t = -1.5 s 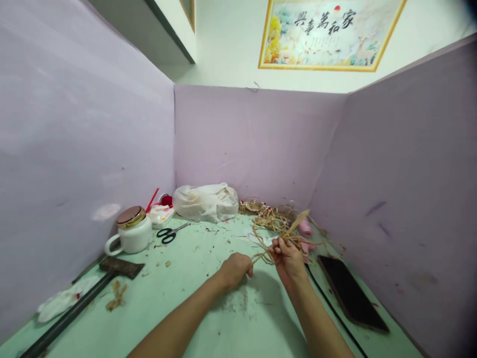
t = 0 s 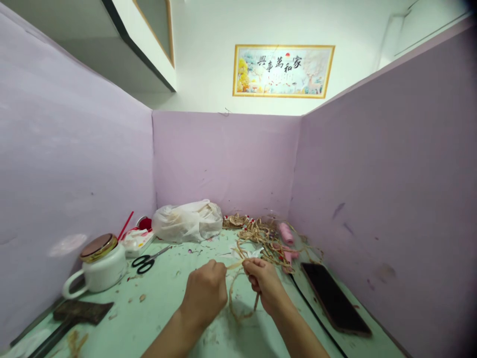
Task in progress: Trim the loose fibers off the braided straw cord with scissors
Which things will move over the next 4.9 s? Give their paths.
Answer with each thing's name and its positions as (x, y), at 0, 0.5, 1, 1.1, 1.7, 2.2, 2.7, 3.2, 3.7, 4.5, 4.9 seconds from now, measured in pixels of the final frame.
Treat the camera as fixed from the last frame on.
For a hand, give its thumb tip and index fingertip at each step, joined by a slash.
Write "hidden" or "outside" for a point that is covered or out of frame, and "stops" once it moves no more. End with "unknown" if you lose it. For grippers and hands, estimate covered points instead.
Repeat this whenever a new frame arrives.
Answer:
braided straw cord: (237, 303) (246, 312) (238, 317) (236, 322) (235, 308) (237, 312) (238, 312) (238, 312) (238, 314) (240, 316) (239, 309)
left hand: (220, 271)/(223, 279) (242, 286)/(244, 299) (225, 281)/(220, 286) (226, 285)/(221, 291) (235, 271)/(231, 283) (234, 273)/(231, 282) (230, 266)/(231, 274) (227, 271)/(232, 276) (224, 271)/(227, 279) (227, 278)/(229, 287) (227, 268)/(229, 267)
right hand: (242, 263)/(246, 271) (234, 276)/(234, 278) (232, 301)/(233, 304) (230, 311)/(231, 313) (234, 273)/(236, 277) (232, 275)/(235, 276) (232, 265)/(230, 262) (230, 267)/(232, 266) (227, 273)/(228, 273) (231, 273)/(233, 275) (236, 265)/(239, 267)

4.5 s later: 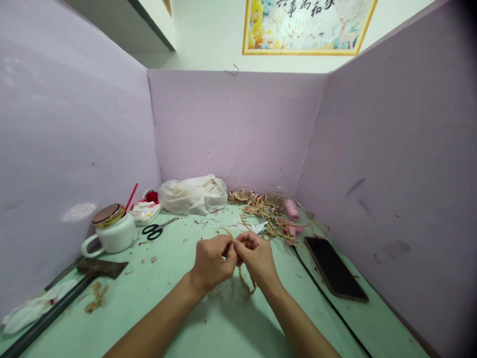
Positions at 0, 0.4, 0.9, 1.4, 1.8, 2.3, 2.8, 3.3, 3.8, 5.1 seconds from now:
left hand: (231, 248)/(233, 256) (232, 239)/(234, 238) (235, 239)/(232, 240) (236, 242)/(233, 241) (234, 240)/(230, 241) (237, 244)/(236, 243) (235, 248)/(234, 252) (229, 259)/(232, 262) (227, 243)/(227, 247) (216, 228)/(213, 228)
right hand: (235, 243)/(237, 245) (241, 236)/(244, 239) (237, 237)/(240, 240) (235, 238)/(237, 240) (232, 241)/(234, 242) (236, 242)/(239, 244) (232, 246)/(237, 249) (232, 257)/(235, 256) (235, 248)/(239, 248) (239, 242)/(241, 243)

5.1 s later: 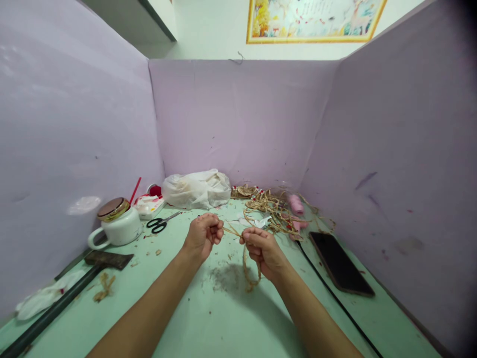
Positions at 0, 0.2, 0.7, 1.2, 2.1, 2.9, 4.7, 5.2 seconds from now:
braided straw cord: (245, 268) (238, 266) (244, 267) (244, 269) (244, 267) (233, 230) (201, 234) (192, 229)
white paper scrap: (261, 222) (261, 222) (261, 222) (261, 222) (261, 222) (261, 222) (243, 219) (221, 232)
left hand: (219, 221)/(215, 221) (218, 219)/(217, 216) (231, 231)/(232, 236) (223, 226)/(223, 233) (230, 234)/(224, 247) (196, 206)/(196, 217) (206, 261)/(203, 275) (196, 247)/(192, 260)
right hand: (243, 235)/(244, 236) (242, 234)/(243, 235) (239, 232)/(235, 236) (235, 238)/(236, 246) (237, 236)/(238, 248) (249, 242)/(245, 242) (247, 223)/(246, 222) unknown

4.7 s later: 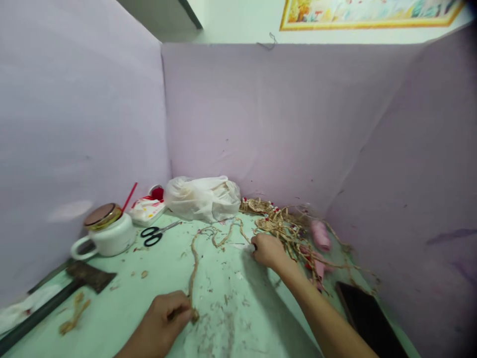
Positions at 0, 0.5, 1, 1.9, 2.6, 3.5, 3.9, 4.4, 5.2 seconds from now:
braided straw cord: (195, 264) (185, 256) (184, 252) (181, 249) (208, 278) (224, 272) (215, 281) (213, 286) (217, 288)
white paper scrap: (251, 247) (221, 265) (171, 294) hidden hidden hidden hidden hidden hidden
left hand: (195, 308)/(189, 324) (185, 283)/(180, 298) (191, 265)/(186, 276) (178, 254)/(173, 262) (209, 277)/(205, 293) (217, 244)/(218, 249) (220, 266)/(220, 271) (219, 270)/(216, 278) (224, 280)/(216, 293)

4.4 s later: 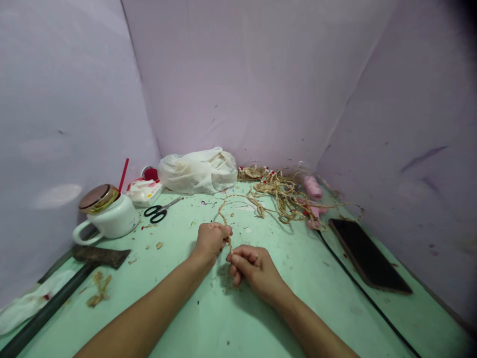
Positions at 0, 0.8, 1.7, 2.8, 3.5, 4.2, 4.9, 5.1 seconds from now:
black-handled scissors: (163, 209) (163, 209) (163, 209) hidden (233, 252) (231, 260) stops
right hand: (229, 254)/(228, 262) (234, 251)/(237, 254) (236, 247)/(237, 250) (238, 244)/(236, 244) (247, 253)/(246, 253) (252, 261)/(247, 252) (252, 259)/(248, 256) (253, 257)/(249, 257)

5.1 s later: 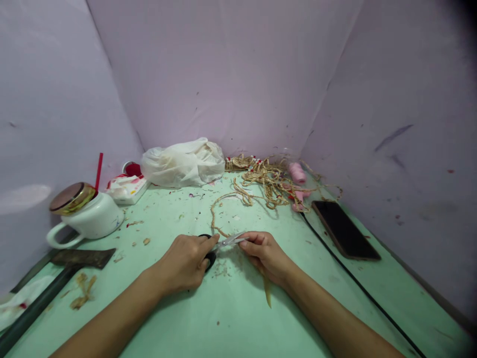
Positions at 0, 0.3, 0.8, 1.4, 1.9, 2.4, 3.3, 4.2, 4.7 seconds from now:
braided straw cord: (218, 233) (223, 233) (219, 250) (216, 253) (219, 240) (218, 243) (221, 222) (227, 224) (224, 233)
black-handled scissors: (218, 248) (207, 230) (205, 229) (203, 224) (203, 221) (207, 220) (221, 243) (213, 237) (206, 226)
left hand: (203, 261)/(221, 240) (207, 243)/(212, 230) (215, 234)/(212, 227) (212, 229)/(208, 221) (215, 224)/(205, 214) (221, 227)/(211, 217) (206, 263)/(223, 232) (208, 251)/(220, 246) (211, 240)/(211, 226)
right hand: (238, 243)/(235, 244) (238, 240)/(236, 241) (231, 272)/(229, 269) (229, 281)/(230, 282) (221, 256)/(218, 257) (225, 256)/(220, 255) (237, 240)/(232, 237) (237, 239)/(234, 239) (239, 252)/(231, 251)

